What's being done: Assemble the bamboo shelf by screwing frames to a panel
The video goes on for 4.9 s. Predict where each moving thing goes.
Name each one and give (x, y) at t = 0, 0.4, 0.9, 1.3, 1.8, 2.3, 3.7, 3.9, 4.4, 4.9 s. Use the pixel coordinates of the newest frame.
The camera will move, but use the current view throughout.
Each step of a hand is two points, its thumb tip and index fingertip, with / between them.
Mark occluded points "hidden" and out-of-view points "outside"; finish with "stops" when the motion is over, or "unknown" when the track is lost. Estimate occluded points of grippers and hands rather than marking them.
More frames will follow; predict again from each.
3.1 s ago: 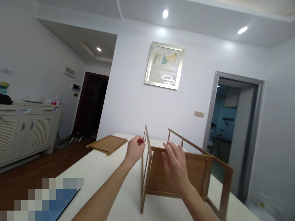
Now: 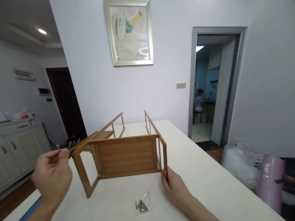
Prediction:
small metal hex key: (59, 148) (154, 160) (168, 148) (180, 128) (165, 140) (171, 136) (167, 139) stops
left hand: (76, 150)/(70, 150) (152, 164)/(153, 165) (171, 150)/(169, 155) (172, 146)/(162, 130) (165, 145)/(162, 135) (171, 152)/(163, 138) (169, 152)/(165, 139) stops
right hand: (164, 175)/(164, 177) (176, 160)/(172, 157) (172, 152)/(169, 152) (181, 130)/(178, 131) (168, 143)/(164, 141) (175, 139)/(171, 136) (171, 141)/(167, 139) (171, 141)/(166, 139) (172, 140)/(168, 141) (170, 138)/(168, 142)

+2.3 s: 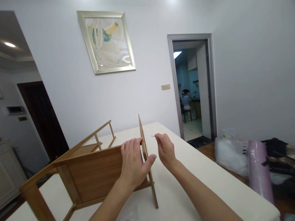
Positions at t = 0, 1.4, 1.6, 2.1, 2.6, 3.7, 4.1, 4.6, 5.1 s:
small metal hex key: (154, 136) (149, 140) (147, 141) (147, 141) (148, 141) (147, 141) (147, 141) (151, 141) (152, 140)
right hand: (158, 139)/(154, 136) (153, 142)/(149, 140) (153, 142)/(148, 140) (153, 140)/(150, 142) (151, 138)/(150, 143) (150, 138)/(149, 143) (149, 138)/(148, 142) (159, 138)/(154, 139) (159, 141)/(154, 140)

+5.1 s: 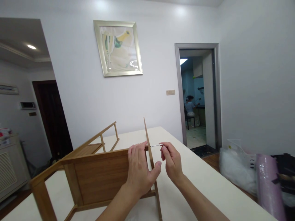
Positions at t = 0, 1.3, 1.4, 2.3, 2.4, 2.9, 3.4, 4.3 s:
right hand: (164, 147)/(160, 145) (162, 148)/(159, 141) (163, 146)/(159, 142) (162, 142)/(160, 148) (162, 142)/(159, 146) (162, 143)/(160, 142) (162, 144)/(160, 140) (163, 146)/(162, 140)

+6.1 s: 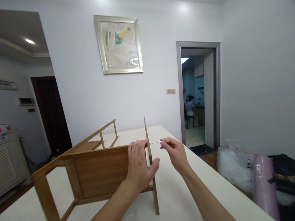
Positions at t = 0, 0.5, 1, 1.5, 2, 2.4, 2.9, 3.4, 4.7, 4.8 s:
right hand: (162, 142)/(161, 143) (163, 143)/(161, 141) (164, 146)/(160, 141) (163, 140)/(160, 143) (162, 140)/(160, 139) (162, 140)/(160, 135) (163, 142)/(160, 136) (162, 141)/(160, 143) stops

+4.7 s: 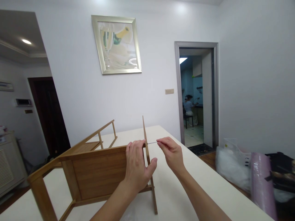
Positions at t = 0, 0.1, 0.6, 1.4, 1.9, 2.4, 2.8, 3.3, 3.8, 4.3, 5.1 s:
left hand: (153, 157)/(146, 142) (153, 156)/(146, 142) (153, 156)/(147, 141) (153, 156)/(146, 141) (154, 159)/(145, 146) (153, 172)/(153, 165) (154, 173)/(153, 168) (154, 172)/(156, 171) stops

